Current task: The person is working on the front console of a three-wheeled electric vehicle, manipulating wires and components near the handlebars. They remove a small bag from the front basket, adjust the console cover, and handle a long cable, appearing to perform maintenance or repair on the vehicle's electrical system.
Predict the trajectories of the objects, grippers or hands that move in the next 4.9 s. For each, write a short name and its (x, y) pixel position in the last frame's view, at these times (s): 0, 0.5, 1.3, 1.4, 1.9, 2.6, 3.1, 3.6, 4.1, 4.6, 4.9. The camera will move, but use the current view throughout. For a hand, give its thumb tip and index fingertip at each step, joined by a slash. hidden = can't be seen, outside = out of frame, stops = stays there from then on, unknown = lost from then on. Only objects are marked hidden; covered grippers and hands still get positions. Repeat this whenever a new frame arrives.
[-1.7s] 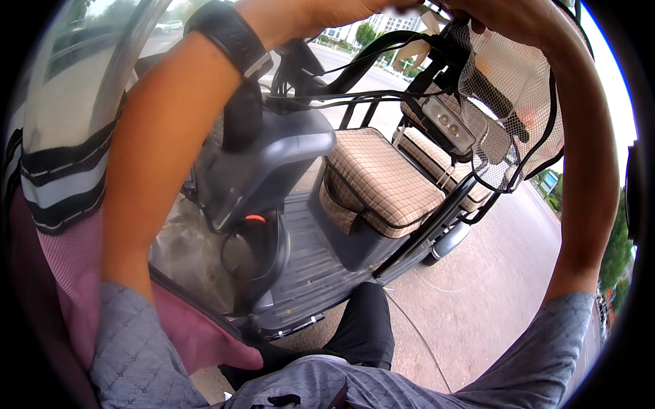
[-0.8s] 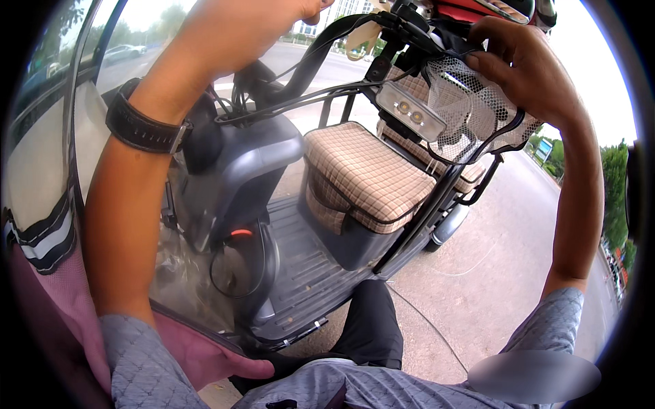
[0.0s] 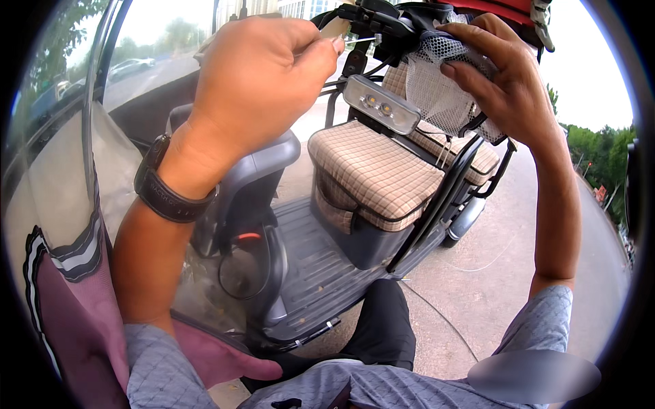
long black brake cable: (350, 41) (346, 40) (369, 28) (369, 26) (299, 44) (319, 17) (314, 13) (327, 10) (277, 50) (273, 56) (270, 64)
white mesh bag with black trim: (445, 90) (445, 89) (444, 85) (445, 87) (445, 85) (432, 83) stops
left hand: (328, 44)/(303, 65) (338, 39)/(317, 48) (366, 27)/(353, 27) (366, 26)/(354, 26) (319, 2)/(320, 12) (324, 23)/(325, 18) (313, 23)/(295, 23) (328, 12)/outside (287, 27)/(286, 20) (285, 37)/(273, 43) (291, 33)/(285, 43)
right hand: (449, 68)/(444, 31) (454, 74)/(445, 32) (451, 68)/(446, 35) (452, 68)/(446, 36) (453, 69)/(448, 38) (447, 68)/(439, 35) (444, 69)/(437, 35) (443, 64)/(437, 34) (449, 66)/(448, 34) (451, 60)/(449, 29) (457, 61)/(457, 33)

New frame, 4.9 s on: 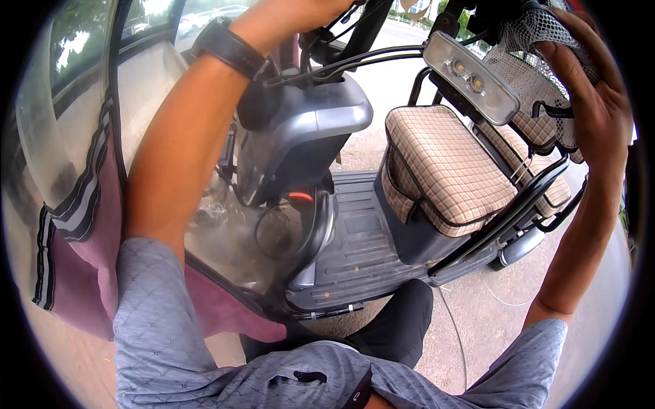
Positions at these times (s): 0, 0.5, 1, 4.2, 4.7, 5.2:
long black brake cable: (346, 16) (316, 29) (274, 65) hidden hidden (278, 228)
left hand: outside outside (282, 42)/(274, 44) unknown

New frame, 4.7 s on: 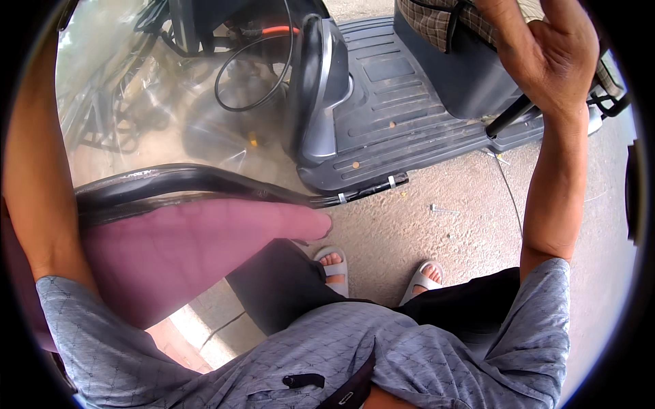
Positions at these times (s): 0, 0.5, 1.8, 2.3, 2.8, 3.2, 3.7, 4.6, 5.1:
long black brake cable: hidden (267, 75) (256, 19) (249, 32) (246, 33) (245, 52) (509, 163) (518, 170) (522, 180)
right hand: (461, 29)/outside (463, 100)/(466, 94) (468, 161)/(465, 161) (464, 187)/(460, 184) (472, 159)/(471, 147) (486, 170)/(484, 167) (508, 180)/(507, 181) (523, 190)/(523, 193) (529, 200)/(527, 205)

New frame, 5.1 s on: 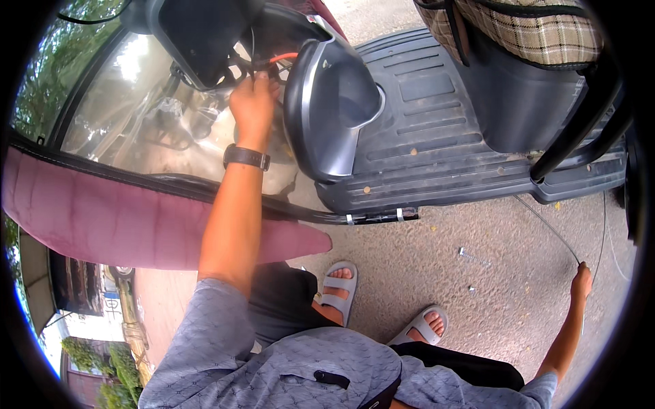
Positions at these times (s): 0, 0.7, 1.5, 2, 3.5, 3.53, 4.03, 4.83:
long black brake cable: (565, 245) (551, 238) (551, 243) (583, 241) (554, 233) (562, 242) stops
left hand: (269, 69)/(274, 71) (304, 60)/(281, 54) (314, 61)/(289, 44) (315, 63)/(291, 45) (325, 69)/(294, 48) (327, 70)/(295, 48) (330, 77)/(300, 48) (301, 74)/(281, 49)
right hand: (584, 266)/(581, 271) (578, 276)/(578, 274) (562, 267)/(561, 267) (578, 242)/(577, 242) (546, 221)/(550, 209) (545, 217)/(550, 206) (547, 224)/(549, 217) (529, 252)/(523, 248)

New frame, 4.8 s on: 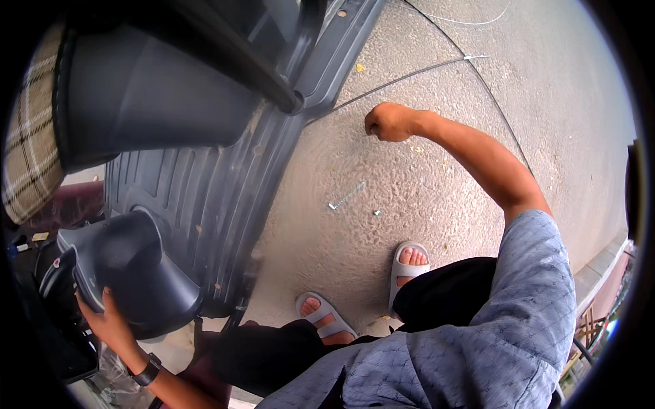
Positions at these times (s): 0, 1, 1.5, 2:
left hand: (100, 287)/(77, 285) (112, 273)/(101, 273) (80, 359)/(59, 302) unknown
right hand: (381, 132)/(374, 135) (453, 318)/(448, 314) (498, 407)/(491, 405) unknown

